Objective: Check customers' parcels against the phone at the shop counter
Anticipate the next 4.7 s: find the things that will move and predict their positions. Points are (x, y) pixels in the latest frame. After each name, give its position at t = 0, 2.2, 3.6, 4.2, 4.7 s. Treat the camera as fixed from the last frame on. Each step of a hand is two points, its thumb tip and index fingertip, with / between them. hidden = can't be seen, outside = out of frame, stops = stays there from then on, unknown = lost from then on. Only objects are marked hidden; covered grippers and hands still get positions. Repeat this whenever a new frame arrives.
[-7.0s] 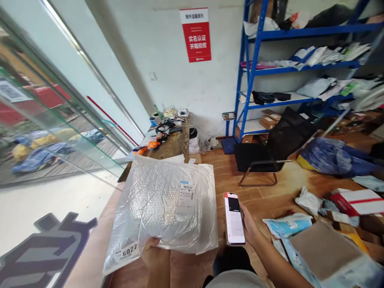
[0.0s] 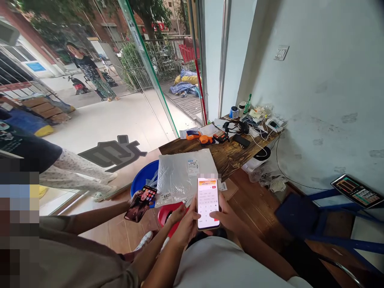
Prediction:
smartphone: (208, 203) (215, 204) (187, 263) outside outside
left hand: (202, 217)/(201, 191) (202, 207)/(206, 192) (175, 287)/(176, 243) outside unknown
right hand: (211, 215)/(208, 194) (222, 201)/(216, 198) (198, 240)/(193, 245) outside outside

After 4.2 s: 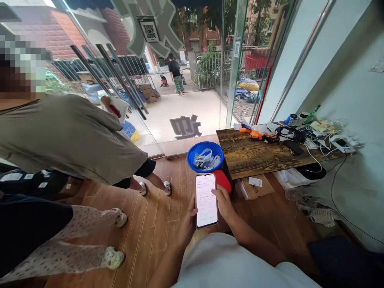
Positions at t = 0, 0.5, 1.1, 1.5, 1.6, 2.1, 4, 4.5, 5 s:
smartphone: (206, 200) (181, 219) (176, 224) (179, 223) (180, 222) (180, 220) (183, 224) stops
left hand: (198, 206)/(199, 188) (170, 231)/(172, 204) (166, 246)/(169, 209) (171, 247)/(172, 209) (173, 245)/(172, 209) (174, 241)/(172, 208) (171, 247)/(175, 210) (176, 247)/(174, 210) (171, 247)/(175, 209)
right hand: (212, 191)/(208, 192) (184, 209)/(182, 207) (180, 238)/(177, 214) (181, 240)/(180, 212) (184, 236)/(181, 210) (181, 238)/(181, 211) (192, 233)/(184, 214) (183, 244)/(183, 216) unknown

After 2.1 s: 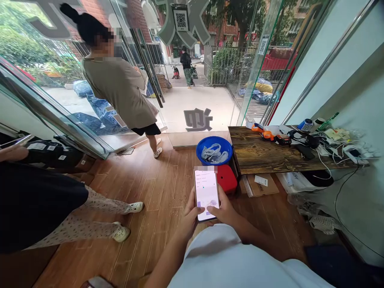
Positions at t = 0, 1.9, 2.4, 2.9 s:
right hand: (209, 207)/(207, 187) (217, 205)/(210, 190) (211, 211)/(209, 190) unknown

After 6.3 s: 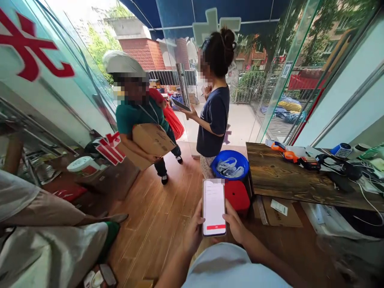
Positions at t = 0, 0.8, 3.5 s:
smartphone: (214, 207) (274, 205) hidden
left hand: (205, 218)/(206, 194) (277, 217)/(258, 194) unknown
right hand: (223, 214)/(217, 197) (294, 200)/(275, 180) unknown

